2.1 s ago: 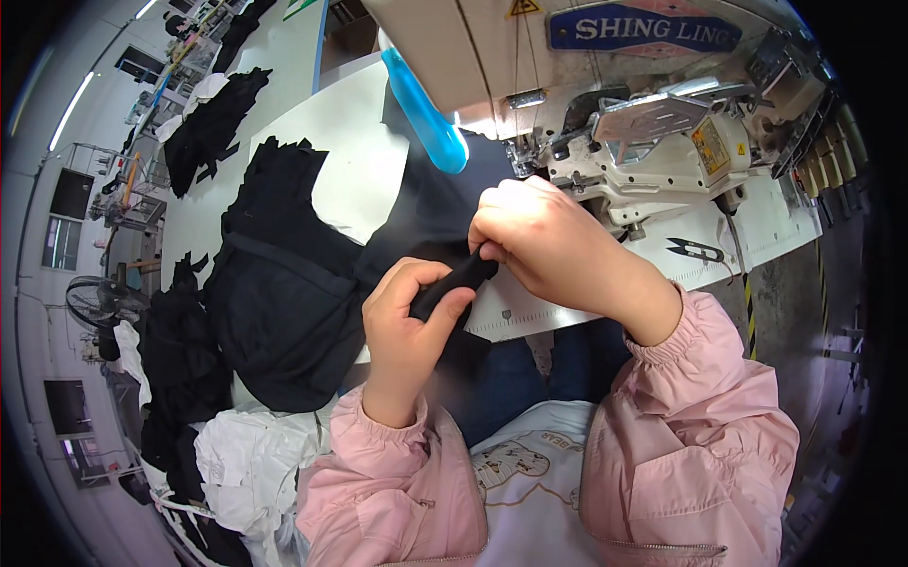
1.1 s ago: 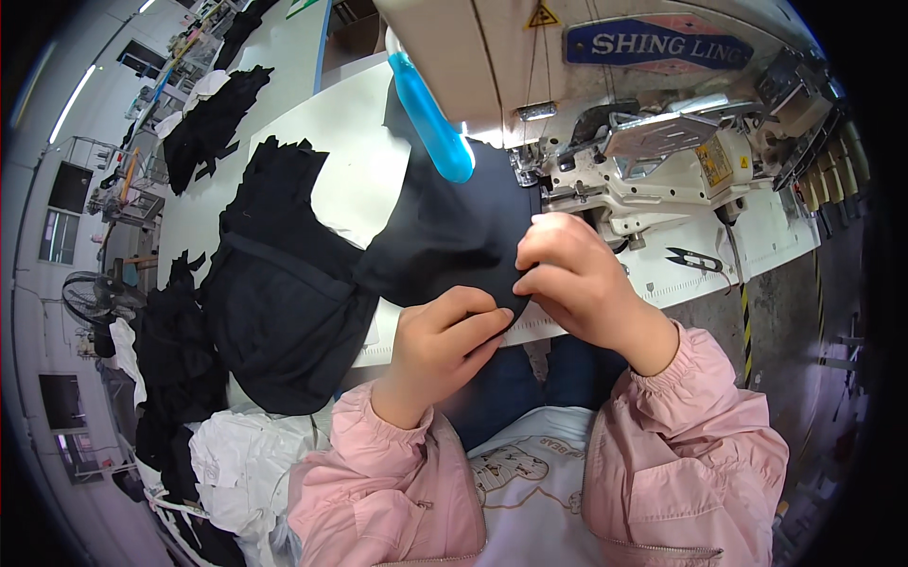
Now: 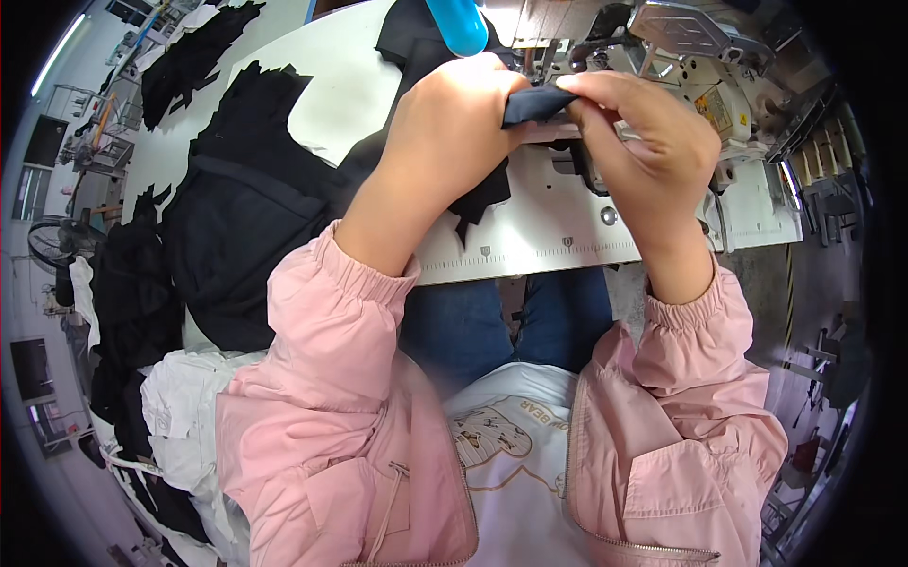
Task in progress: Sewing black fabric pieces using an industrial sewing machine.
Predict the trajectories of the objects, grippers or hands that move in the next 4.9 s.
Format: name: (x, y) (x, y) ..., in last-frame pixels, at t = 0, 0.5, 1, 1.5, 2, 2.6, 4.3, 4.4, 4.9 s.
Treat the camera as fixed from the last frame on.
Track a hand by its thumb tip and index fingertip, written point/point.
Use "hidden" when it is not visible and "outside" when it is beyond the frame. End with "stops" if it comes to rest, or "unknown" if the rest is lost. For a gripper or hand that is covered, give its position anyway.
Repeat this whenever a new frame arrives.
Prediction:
black fabric piece: (411, 71) (422, 110) (428, 117) (420, 108) (423, 95) (414, 80) (438, 125) stops
left hand: (518, 118)/(518, 104) (520, 153)/(535, 120) (514, 165)/(538, 136) (503, 162)/(532, 134) (497, 158)/(534, 135) (492, 150)/(530, 129) (463, 210)/(442, 173) (459, 202)/(439, 166) (442, 212)/(417, 177)
right hand: (571, 100)/(569, 81) (561, 206)/(566, 193) (562, 228)/(565, 208) (542, 227)/(540, 206) (540, 210)/(539, 190) (535, 188)/(535, 169) (463, 186)/(469, 169) (461, 185)/(468, 170) (468, 200)/(454, 183)

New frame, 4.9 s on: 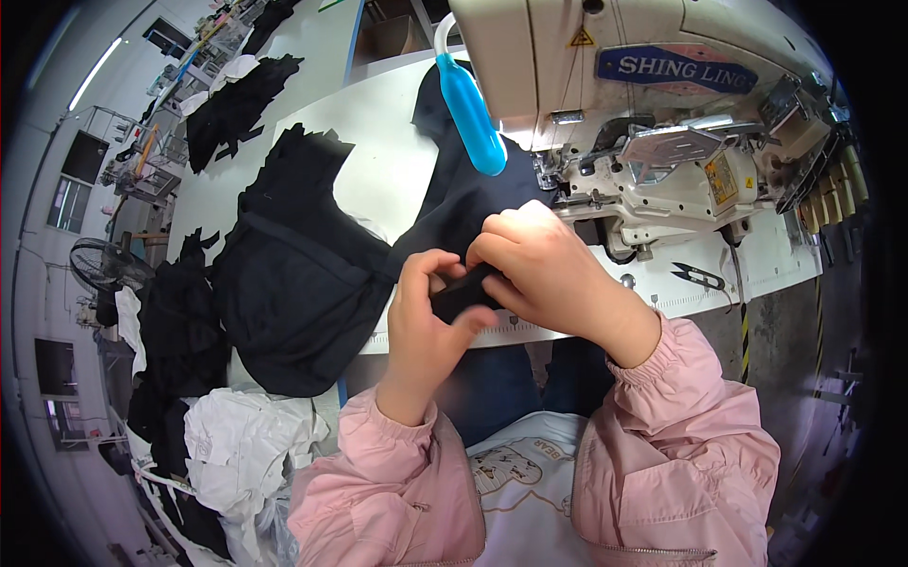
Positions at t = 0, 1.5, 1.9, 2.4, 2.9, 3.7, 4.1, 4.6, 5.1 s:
black fabric piece: (465, 213) (466, 215) (467, 213) (463, 208) (447, 155) (464, 197) (460, 195) (455, 183) (452, 175)
left hand: (473, 289)/(451, 258) (460, 270)/(468, 271) (458, 272)/(459, 280) (539, 255)/(551, 216) (525, 196)/(529, 175) (530, 243)/(553, 219) (526, 245)/(554, 223) (520, 241)/(557, 219) (519, 237)/(558, 219)
right hand: (496, 278)/(483, 266) (531, 234)/(501, 221) (510, 249)/(504, 236) (567, 298)/(563, 280) (578, 194)/(575, 179) (572, 290)/(567, 275) (560, 296)/(559, 282) (561, 285)/(560, 272) (564, 272)/(560, 258)

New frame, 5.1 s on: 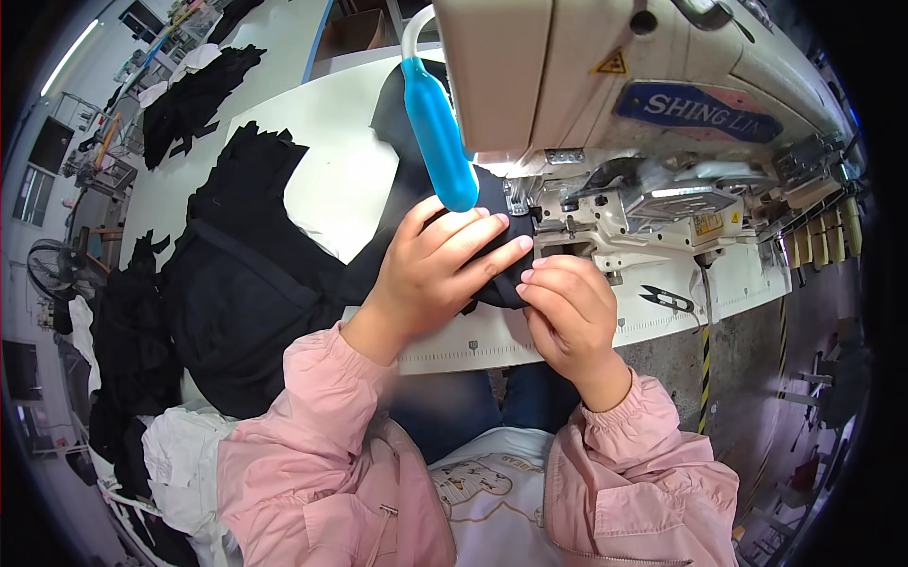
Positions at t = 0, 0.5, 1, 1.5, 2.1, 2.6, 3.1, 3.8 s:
black fabric piece: (411, 191) (406, 184) (447, 235) (445, 241) (434, 243) (437, 242) (435, 241) (426, 235)
left hand: (482, 261)/(526, 244) (481, 250)/(521, 238) (480, 327)/(503, 278) (425, 317)/(430, 315) (429, 309)/(448, 306) (454, 324)/(435, 298) (456, 322)/(434, 312) (508, 282)/(530, 236)
right hand: (530, 300)/(527, 286) (534, 279)/(526, 264) (525, 276)/(520, 264) (507, 279)/(491, 268) (490, 284)/(475, 272) (478, 287)/(482, 282) (479, 292)/(481, 289) (546, 332)/(536, 310)

